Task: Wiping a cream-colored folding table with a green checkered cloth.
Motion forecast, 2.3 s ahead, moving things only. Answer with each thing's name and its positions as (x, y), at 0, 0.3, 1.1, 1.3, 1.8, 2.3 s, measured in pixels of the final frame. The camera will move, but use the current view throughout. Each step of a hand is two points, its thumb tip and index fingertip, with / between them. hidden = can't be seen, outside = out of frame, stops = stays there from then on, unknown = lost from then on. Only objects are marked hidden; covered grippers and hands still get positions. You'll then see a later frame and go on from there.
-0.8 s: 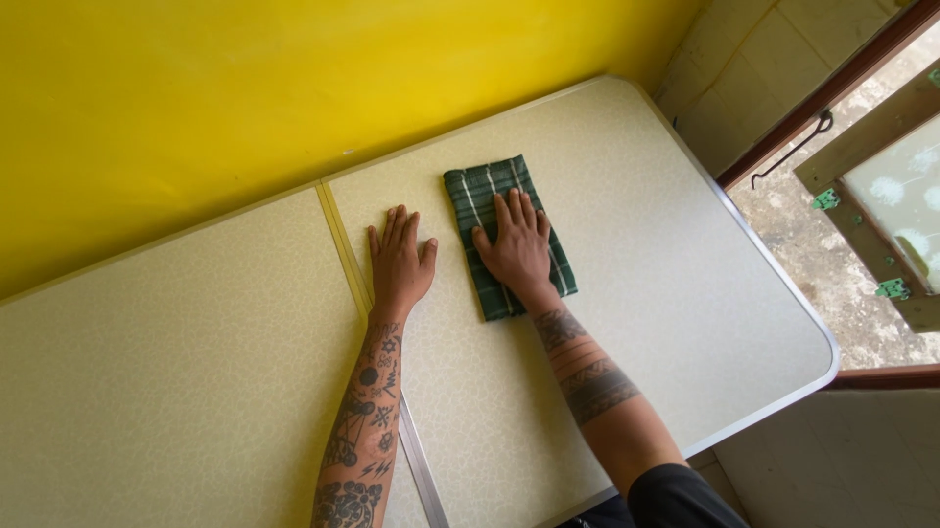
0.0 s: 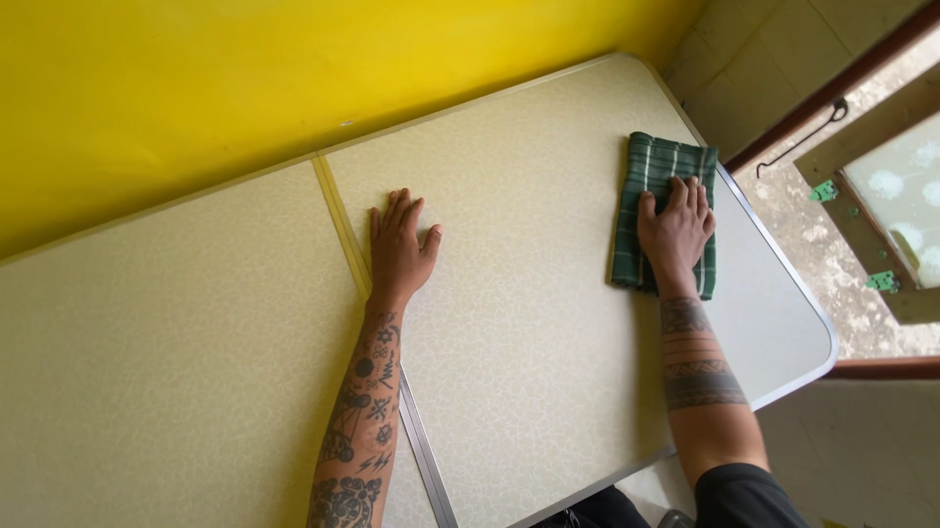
green checkered cloth: (664, 216) (555, 211) (600, 224) (668, 205) (582, 199) (591, 197)
right hand: (641, 194)/(672, 174) (526, 196)/(564, 171) (567, 223)/(581, 183) (636, 191)/(666, 163) (556, 180)/(587, 157) (561, 194)/(567, 163)

